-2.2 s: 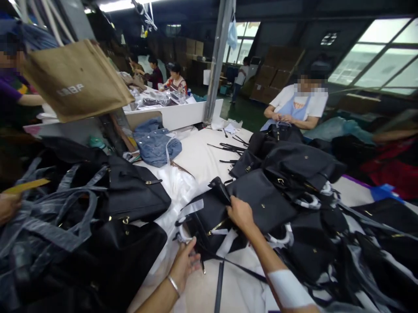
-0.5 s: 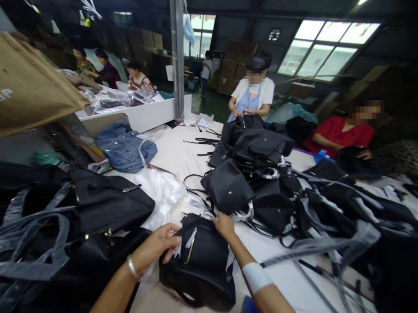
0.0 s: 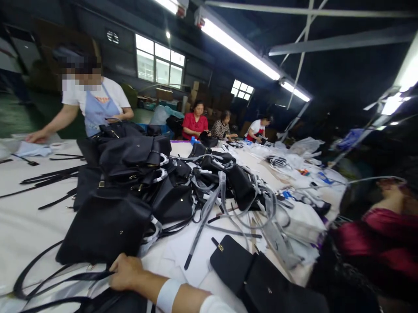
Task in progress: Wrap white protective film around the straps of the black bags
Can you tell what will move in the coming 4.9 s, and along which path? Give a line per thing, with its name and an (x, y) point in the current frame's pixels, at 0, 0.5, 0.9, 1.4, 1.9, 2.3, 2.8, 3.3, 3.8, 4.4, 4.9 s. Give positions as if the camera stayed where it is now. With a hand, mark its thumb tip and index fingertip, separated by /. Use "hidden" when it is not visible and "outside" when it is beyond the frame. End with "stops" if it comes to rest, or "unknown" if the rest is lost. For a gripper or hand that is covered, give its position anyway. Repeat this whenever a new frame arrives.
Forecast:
small black bag with gold zipper: (118, 303) outside outside outside outside outside outside outside outside outside outside
right hand: (109, 288)/(113, 271) (96, 280)/(87, 274) outside outside outside unknown

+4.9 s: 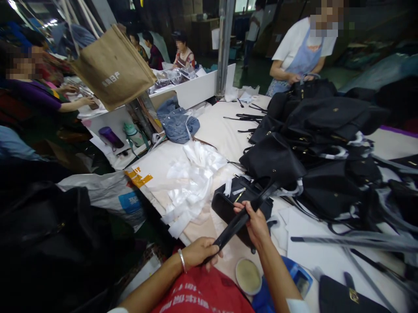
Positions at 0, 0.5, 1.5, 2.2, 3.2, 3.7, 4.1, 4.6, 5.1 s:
translucent protective film sleeve: hidden hidden (178, 192) (178, 192) (179, 171) (171, 186) (206, 220) (210, 214) (214, 222)
left hand: (220, 246)/(220, 255) (221, 231)/(223, 235) (207, 218)/(210, 217) (198, 201)/(201, 200) (199, 193)/(198, 194) (183, 208)/(187, 207) (203, 211)/(203, 210) (200, 204)/(201, 203) (203, 224)/(204, 225)
right hand: (248, 203)/(244, 203) (229, 216)/(226, 219) (226, 209)/(226, 210) (237, 205)/(235, 204) (233, 207)/(232, 211) (217, 225)/(220, 229) (225, 230)/(227, 226) (203, 227)/(200, 232) (212, 237)/(210, 237)

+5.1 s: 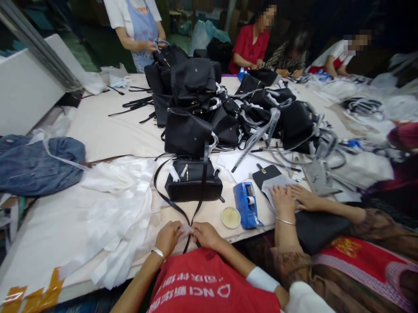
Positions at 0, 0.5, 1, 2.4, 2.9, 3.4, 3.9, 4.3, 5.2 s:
translucent protective film sleeve: (185, 230) (163, 235) (141, 248) (120, 249) (86, 252) (64, 254) (61, 251) (71, 244) (84, 232)
left hand: (181, 230)/(181, 230) (167, 226)/(169, 223) (167, 229)/(168, 231) (170, 233)/(168, 229) (151, 229)/(152, 233) (143, 231)/(145, 234) (146, 227)/(149, 231) (149, 228)/(154, 228) (161, 219)/(163, 221)
right hand: (195, 229)/(194, 231) (226, 227)/(229, 217) (176, 229)/(177, 228) (169, 226)/(176, 231) (177, 235)/(184, 240) (169, 204)/(172, 203) (162, 207)/(164, 206) (167, 207)/(169, 206) (167, 215)/(167, 213)

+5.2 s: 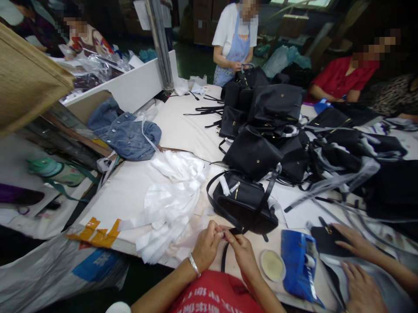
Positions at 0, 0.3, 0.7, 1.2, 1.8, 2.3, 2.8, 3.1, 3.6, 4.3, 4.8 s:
translucent protective film sleeve: (219, 237) (239, 252) (218, 276) (220, 257) (233, 248) (221, 233) (214, 227) (213, 229) stops
left hand: (221, 232)/(221, 235) (235, 245)/(236, 247) (219, 265)/(218, 267) (220, 253)/(218, 255) (241, 242)/(234, 244) (231, 228)/(227, 224) (226, 214)/(226, 207) (214, 206)/(213, 205) (198, 259)/(196, 262) (203, 227)/(203, 228) (201, 249)/(196, 234)
right hand: (228, 232)/(223, 228) (251, 236)/(243, 229) (240, 248)/(235, 249) (243, 240)/(242, 237) (244, 243)/(239, 236) (236, 220)/(230, 210) (226, 210)/(224, 204) (215, 222)/(216, 218) (218, 212)/(220, 213) (210, 260)/(209, 250) (226, 260)/(227, 267)

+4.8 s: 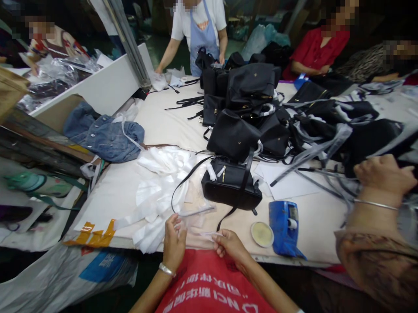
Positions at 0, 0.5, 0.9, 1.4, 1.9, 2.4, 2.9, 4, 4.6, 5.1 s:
translucent protective film sleeve: (201, 233) (211, 234) (207, 235) (203, 237) (199, 236) (204, 237) (207, 236) (207, 237) (214, 232) (212, 227)
left hand: (189, 228)/(184, 217) (207, 234)/(208, 236) (206, 235)/(203, 238) (208, 236)/(203, 238) (202, 231)/(201, 234) (207, 232)/(206, 232) (208, 232)/(207, 233) (210, 232)/(206, 234) (212, 227)/(210, 231) (211, 221)/(210, 225)
right hand: (212, 233)/(215, 239) (218, 230)/(217, 223) (212, 239)/(211, 229) (217, 230)/(219, 238) (227, 224)/(227, 227) (222, 223)/(221, 225) (224, 222)/(223, 225) (223, 225)/(226, 226) (222, 225)/(224, 226) (217, 220)/(216, 221)

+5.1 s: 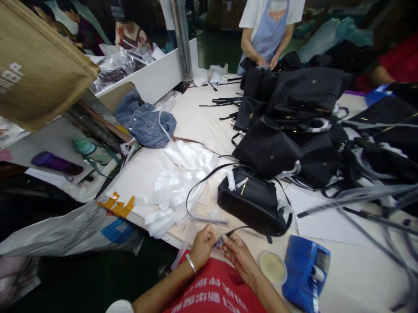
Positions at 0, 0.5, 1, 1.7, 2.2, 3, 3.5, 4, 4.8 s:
small black bag with gold zipper: (252, 201) (249, 198) (251, 199) (253, 205) (254, 209) (261, 210) (269, 217) (260, 232) (282, 230)
translucent protective film sleeve: (208, 220) (208, 220) (216, 213) (210, 231) (213, 235) (224, 238) (247, 264) outside (246, 285)
translucent protective film sleeve: (219, 242) (209, 236) (212, 234) (206, 244) (209, 248) (221, 247) (247, 274) outside (245, 293)
left hand: (219, 235)/(216, 239) (198, 216)/(198, 219) (216, 209)/(217, 206) (216, 216)/(223, 228) (215, 226)/(214, 228) (223, 232)/(221, 236) (251, 257)/(247, 261) outside (247, 273)/(241, 277)
right hand: (226, 236)/(224, 236) (218, 229)/(220, 227) (223, 223)/(222, 222) (218, 223)/(221, 211) (218, 230)/(218, 223) (233, 224)/(228, 224) (255, 262)/(245, 248) (256, 266)/(243, 254) (259, 263)/(247, 254)

